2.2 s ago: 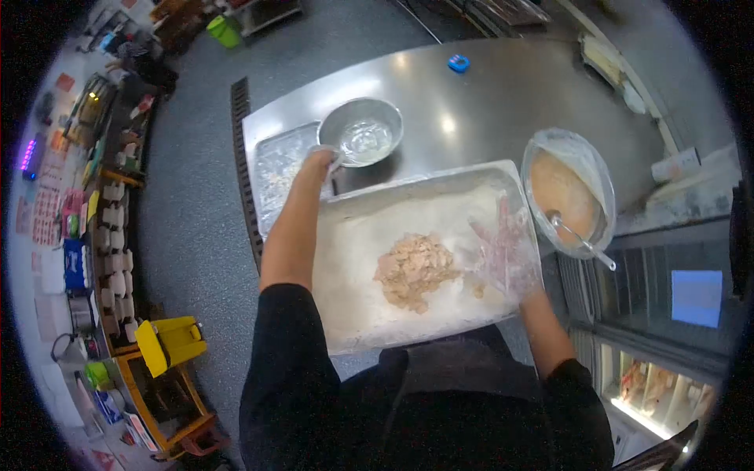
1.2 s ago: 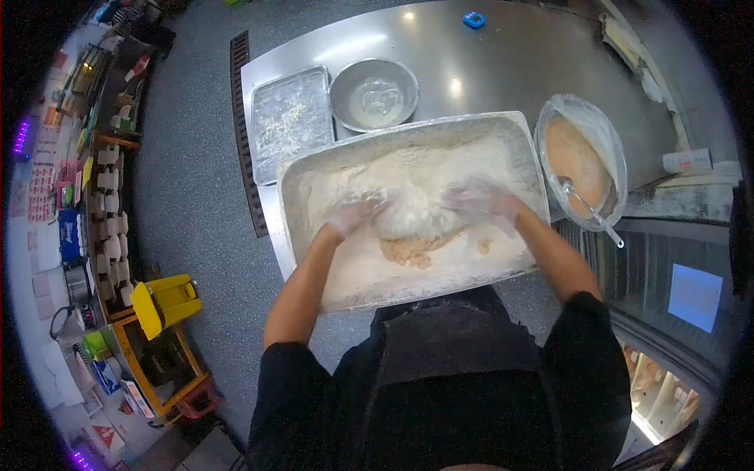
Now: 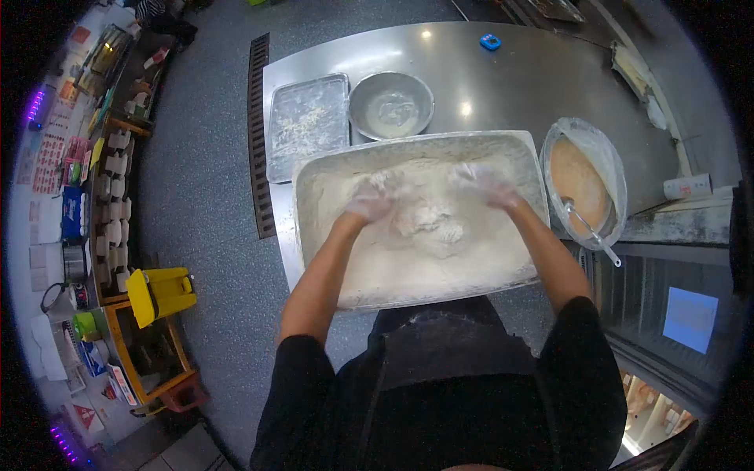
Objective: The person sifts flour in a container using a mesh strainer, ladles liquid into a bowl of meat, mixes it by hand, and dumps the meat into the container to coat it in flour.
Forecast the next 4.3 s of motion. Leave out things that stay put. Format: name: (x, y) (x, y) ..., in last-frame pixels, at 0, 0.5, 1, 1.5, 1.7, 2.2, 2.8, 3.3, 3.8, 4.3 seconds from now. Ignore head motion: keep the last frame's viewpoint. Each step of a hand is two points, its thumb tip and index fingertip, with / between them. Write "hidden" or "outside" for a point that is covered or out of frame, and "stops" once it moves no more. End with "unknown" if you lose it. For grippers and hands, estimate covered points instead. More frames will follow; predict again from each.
left hand: (399, 202)/(403, 186) (384, 248)/(396, 227) (395, 238)/(398, 220) (441, 239)/(446, 212) (439, 231)/(444, 208) (419, 193)/(416, 184) (409, 235)/(404, 210) (391, 218)/(392, 204) (385, 208)/(385, 197) (411, 212)/(408, 192)
right hand: (455, 189)/(453, 171) (478, 231)/(471, 228) (453, 224)/(456, 217) (450, 230)/(444, 219) (466, 235)/(460, 219) (444, 199)/(436, 188) (431, 225)/(428, 208) (463, 223)/(459, 202) (448, 227)/(443, 216) (424, 206)/(420, 193)

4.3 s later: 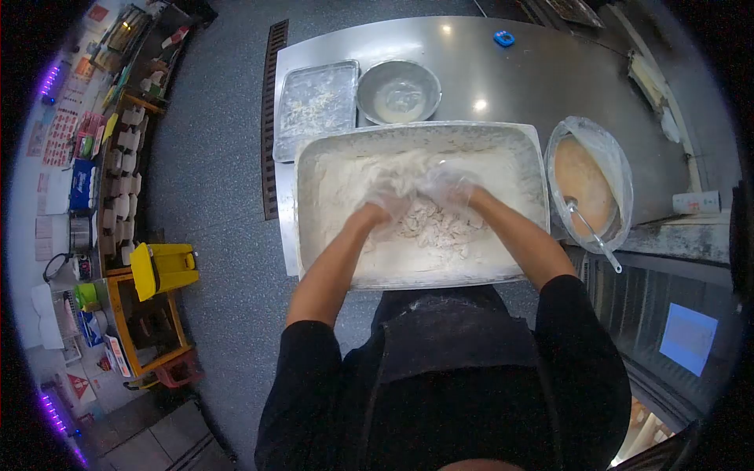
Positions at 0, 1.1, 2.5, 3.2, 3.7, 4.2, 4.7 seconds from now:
pile of marinated meat pieces: (429, 220) (424, 203) (425, 212) (425, 214) (409, 202) (416, 203) (424, 207)
left hand: (410, 197)/(409, 177) (402, 212)/(407, 193) (404, 184)/(406, 170) (396, 217)/(403, 212) (397, 197)/(401, 187) (388, 191)/(387, 186) (412, 196)/(419, 183)
right hand: (423, 192)/(420, 180) (452, 212)/(455, 202) (433, 182)/(430, 180) (446, 203)/(440, 198) (412, 218)/(409, 185) (440, 221)/(434, 206) (440, 213)/(436, 185)

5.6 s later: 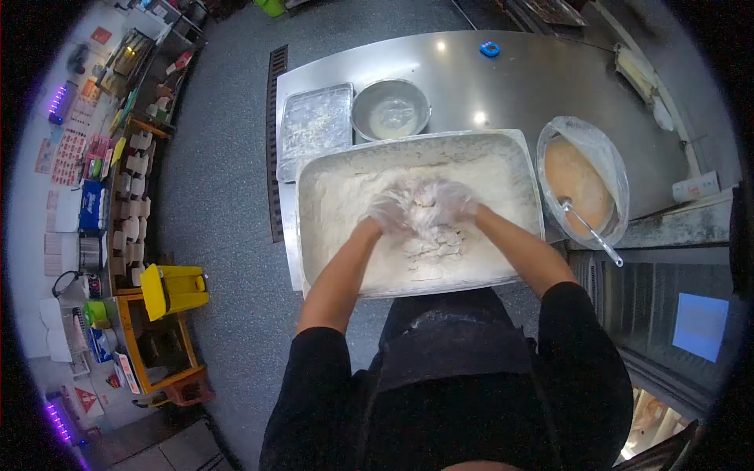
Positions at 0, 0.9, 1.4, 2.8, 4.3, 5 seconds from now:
pile of marinated meat pieces: (426, 226) (425, 236) (433, 239) (417, 217) (398, 225) (416, 220)
left hand: (416, 217)/(415, 184) (401, 214)/(408, 205) (404, 242)/(408, 232) (395, 209)/(400, 200) (350, 181)/(379, 166) (364, 187)/(363, 177)
right hand: (433, 214)/(432, 190) (425, 209)/(424, 202) (454, 234)/(451, 229) (448, 221)/(439, 199) (423, 210)/(420, 202) (451, 199)/(448, 190)

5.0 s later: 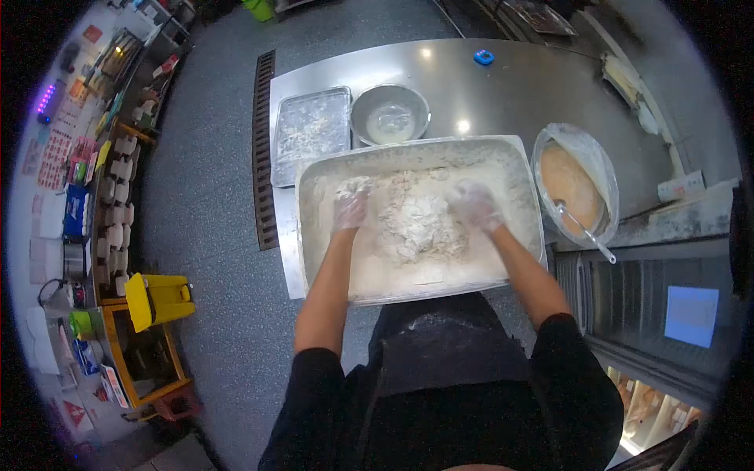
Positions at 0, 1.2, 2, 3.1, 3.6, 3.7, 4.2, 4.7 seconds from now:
pile of marinated meat pieces: (419, 224) (429, 240) (419, 223) (420, 235) (414, 197) (412, 198) (404, 203) (418, 213)
left hand: (367, 191)/(365, 181) (413, 234)/(420, 223) (395, 214)/(399, 203) (421, 259)/(422, 226) (399, 212)/(398, 194) (397, 208)/(398, 188) (397, 206)/(406, 186) (381, 213)/(379, 198)
right hand: (453, 202)/(450, 194) (433, 220)/(424, 218) (450, 221)/(442, 191) (440, 245)/(424, 217) (435, 198)/(430, 183) (432, 199)/(429, 180) (413, 204)/(407, 180) (455, 221)/(458, 204)

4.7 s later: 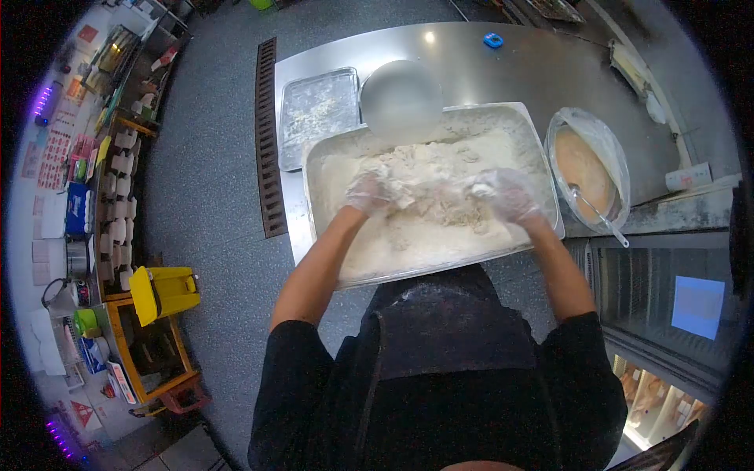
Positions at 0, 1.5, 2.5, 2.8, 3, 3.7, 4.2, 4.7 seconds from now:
pile of marinated meat pieces: (434, 194) (440, 187) (433, 190) (436, 199) (434, 198) (440, 217) (430, 184) (436, 177)
left hand: (395, 194)/(392, 179) (415, 195)/(416, 189) (410, 187)/(412, 162) (381, 156)/(376, 155) (399, 158)/(398, 152) (401, 214)/(403, 199) (418, 189)/(419, 169) (422, 182)/(425, 167)
right hand: (473, 202)/(475, 185) (481, 176)/(473, 162) (473, 186)/(464, 168) (469, 147)/(471, 141) (442, 158)/(444, 151) (469, 201)/(465, 199) (449, 177)/(441, 167) (459, 185)/(450, 163)

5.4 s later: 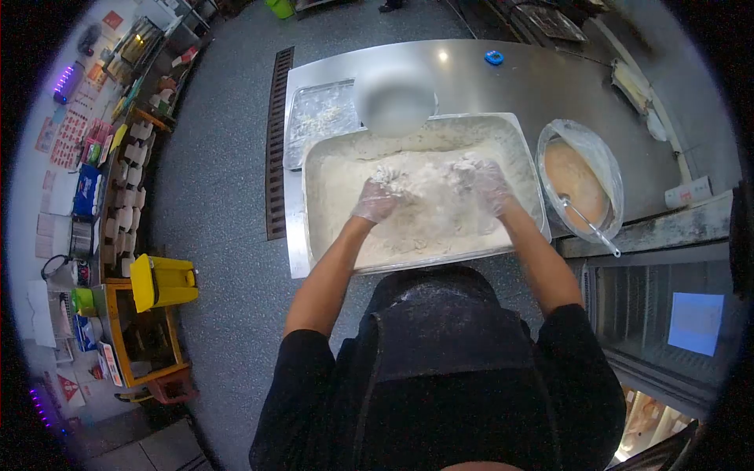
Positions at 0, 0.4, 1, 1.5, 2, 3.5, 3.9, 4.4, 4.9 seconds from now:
pile of marinated meat pieces: (430, 192) (420, 195) (420, 198) (410, 199) (421, 187) (421, 190) (422, 184) (428, 216) (424, 186)
left hand: (407, 194)/(406, 181) (407, 187)/(410, 178) (402, 188)/(404, 183) (390, 181)/(391, 165) (416, 189)/(411, 165) (366, 163)/(360, 159) (392, 145)/(393, 152) (379, 207)/(386, 196) (409, 201)/(410, 184)
right hand: (456, 174)/(450, 170) (416, 205)/(413, 184) (435, 190)/(428, 167) (431, 197)/(432, 179) (430, 178)/(432, 158) (472, 150)/(472, 146) (427, 143)/(426, 147) (470, 193)/(458, 186) (437, 182)/(430, 174)

